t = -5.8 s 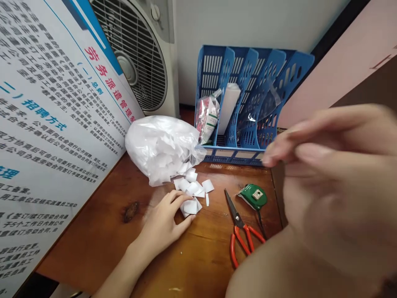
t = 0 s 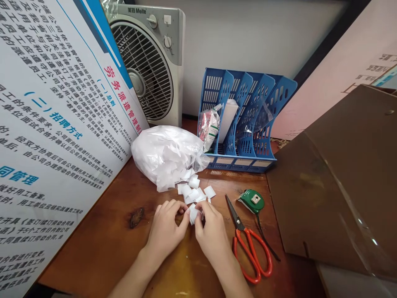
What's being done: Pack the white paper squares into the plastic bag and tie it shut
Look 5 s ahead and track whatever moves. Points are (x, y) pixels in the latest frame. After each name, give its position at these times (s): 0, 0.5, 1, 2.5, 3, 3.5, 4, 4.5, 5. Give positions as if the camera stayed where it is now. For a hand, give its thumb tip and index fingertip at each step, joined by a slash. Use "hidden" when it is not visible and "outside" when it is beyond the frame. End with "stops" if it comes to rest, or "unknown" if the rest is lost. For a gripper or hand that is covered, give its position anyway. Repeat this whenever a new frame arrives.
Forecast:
bunch of white paper squares: (194, 214) (190, 230) (193, 215) (195, 198) (189, 203) (189, 200) (188, 199) (189, 202) (189, 198)
left hand: (187, 211)/(187, 214) (187, 210)/(184, 214) (190, 211)/(185, 217) (189, 200)/(192, 196) (189, 202)/(193, 198) (186, 201)/(189, 196) (185, 200)/(188, 199) (188, 204)/(191, 204) (186, 200)/(189, 199)
right hand: (200, 214)/(194, 214) (193, 228)/(187, 228) (200, 211)/(195, 210) (203, 198)/(200, 201) (195, 203)/(193, 201) (201, 193)/(197, 190) (198, 182)/(197, 180) (206, 180)/(206, 177) (209, 182)/(210, 181)

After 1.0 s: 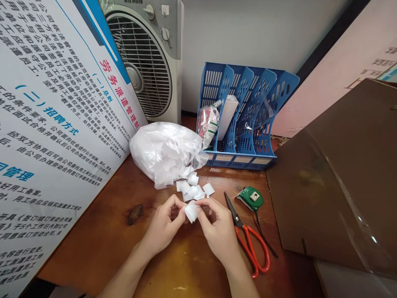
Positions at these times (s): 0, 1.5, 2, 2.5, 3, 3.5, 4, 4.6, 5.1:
bunch of white paper squares: (192, 212) (193, 196) (188, 200) (187, 197) (186, 196) (188, 199) (188, 195) (191, 191) (188, 193)
single white paper square: hidden hidden hidden hidden hidden hidden hidden (202, 199) (191, 220)
left hand: (188, 208)/(183, 214) (187, 197)/(191, 194) (187, 199)/(192, 196) (185, 198)/(188, 193) (183, 198)/(186, 196) (187, 201)/(190, 201) (184, 197)/(187, 196) (184, 195)/(185, 188) (184, 195)/(186, 189)
right hand: (199, 208)/(194, 207) (202, 196)/(198, 198) (194, 201)/(192, 198) (199, 191)/(195, 188) (197, 179)/(196, 178) (205, 177)/(205, 174) (208, 180)/(209, 178) (196, 188)/(194, 184) (196, 194)/(193, 194)

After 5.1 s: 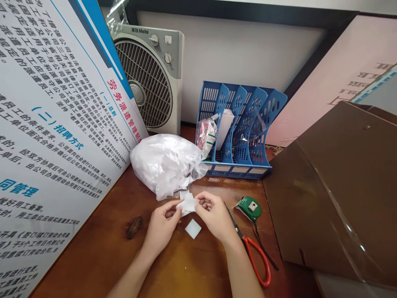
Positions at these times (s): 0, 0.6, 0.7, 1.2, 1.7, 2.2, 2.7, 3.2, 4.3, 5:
single white paper square: (193, 228) (193, 228) (193, 228) (193, 228) (193, 228) (193, 228) (193, 228) (193, 228) (189, 239) hidden
left hand: (185, 206)/(186, 200) (188, 213)/(191, 205) (188, 211)/(190, 205) (189, 211)/(193, 206) (185, 205)/(185, 199) (184, 203)/(183, 197) (185, 207)/(184, 203) (191, 208)/(193, 203) (189, 209)/(192, 197) (185, 209)/(193, 198)
right hand: (196, 205)/(193, 205) (194, 213)/(185, 208) (196, 210)/(191, 210) (195, 204)/(191, 207) (198, 200)/(193, 196) (190, 208)/(187, 207) (194, 185)/(186, 187) (209, 203)/(201, 198) (196, 234)/(188, 236) (196, 209)/(191, 209)

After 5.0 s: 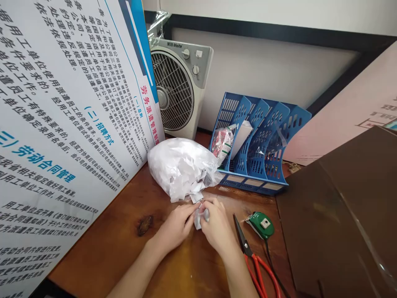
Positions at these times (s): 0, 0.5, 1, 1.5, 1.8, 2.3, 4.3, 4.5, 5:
white plastic bag of paper squares: (182, 167) (182, 167) (182, 167) (182, 167) (182, 167) (182, 167) (188, 199) (190, 202) (187, 192)
bunch of white paper squares: (200, 215) (200, 213) (222, 223) (200, 213) (200, 212) (201, 217) hidden hidden hidden
left hand: (196, 214)/(205, 205) (191, 206)/(200, 195) (203, 224)/(207, 211) (195, 218)/(194, 199) (198, 221)/(197, 203) (185, 189)/(176, 176) (155, 186)/(157, 172) (181, 207)/(175, 176) (190, 191)/(188, 174)
right hand: (206, 217)/(201, 216) (205, 219)/(200, 212) (224, 227)/(218, 217) (204, 221)/(200, 210) (206, 220)/(202, 212) (204, 223)/(200, 215) unknown

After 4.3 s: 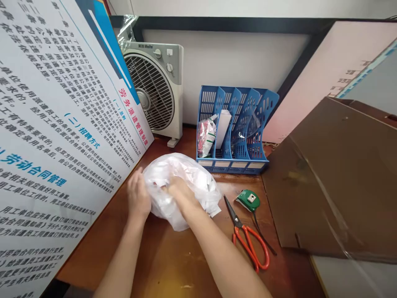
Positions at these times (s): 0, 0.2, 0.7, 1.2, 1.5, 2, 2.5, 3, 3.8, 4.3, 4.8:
white plastic bag of paper squares: (180, 189) (178, 189) (177, 182) (177, 187) (175, 185) (176, 184) stops
small stack of white paper squares: hidden hidden hidden hidden hidden hidden hidden hidden (218, 211) (211, 222) (216, 207)
loose pile of white paper squares: hidden hidden hidden (202, 216) (206, 222) (226, 220) (226, 221) (214, 226) (207, 244) stops
left hand: (145, 180)/(146, 169) (167, 191)/(160, 167) (178, 180)/(174, 165) (180, 179)/(171, 165) (175, 177)/(168, 164) (176, 177)/(166, 162) (166, 177)/(163, 162) (206, 236)/(215, 216) (208, 234)/(208, 207) (213, 226)/(215, 219) (218, 205)/(220, 207)

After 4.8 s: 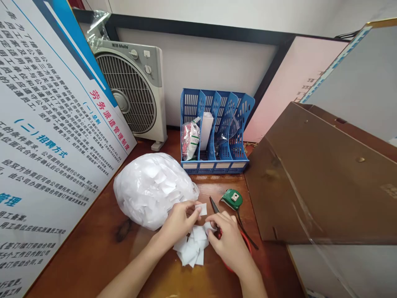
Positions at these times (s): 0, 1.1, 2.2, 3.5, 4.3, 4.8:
small stack of white paper squares: (201, 209) (197, 209) (197, 212) (189, 204) (196, 213) (196, 211)
left hand: (203, 208)/(206, 209) (197, 211)/(199, 206) (197, 208)/(197, 207) (189, 203)/(188, 203) (199, 215)/(199, 210) (197, 210)/(199, 206)
right hand: (213, 229)/(207, 226) (197, 211)/(201, 210) (211, 216)/(206, 206) (203, 237)/(196, 230) (203, 213)/(198, 210) (202, 212)/(202, 210)

